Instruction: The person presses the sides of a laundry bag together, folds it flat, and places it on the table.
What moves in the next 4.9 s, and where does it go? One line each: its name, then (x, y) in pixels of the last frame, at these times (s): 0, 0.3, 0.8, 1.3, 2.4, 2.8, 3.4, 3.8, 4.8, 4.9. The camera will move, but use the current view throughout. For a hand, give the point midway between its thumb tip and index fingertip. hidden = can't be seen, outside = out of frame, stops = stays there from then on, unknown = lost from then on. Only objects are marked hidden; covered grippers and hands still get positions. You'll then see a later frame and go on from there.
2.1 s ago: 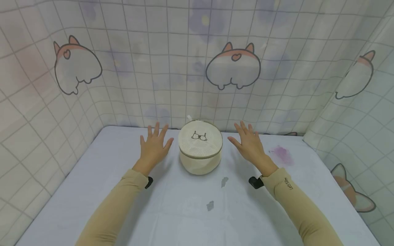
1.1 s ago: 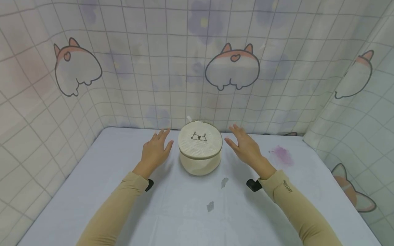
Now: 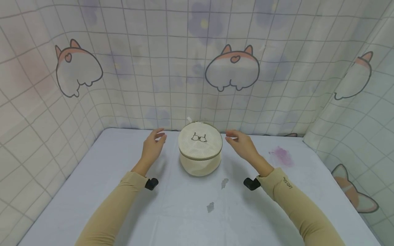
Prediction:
left hand: (166, 132) (166, 131) (169, 132) (173, 134) (178, 134) (178, 134) (180, 136) stops

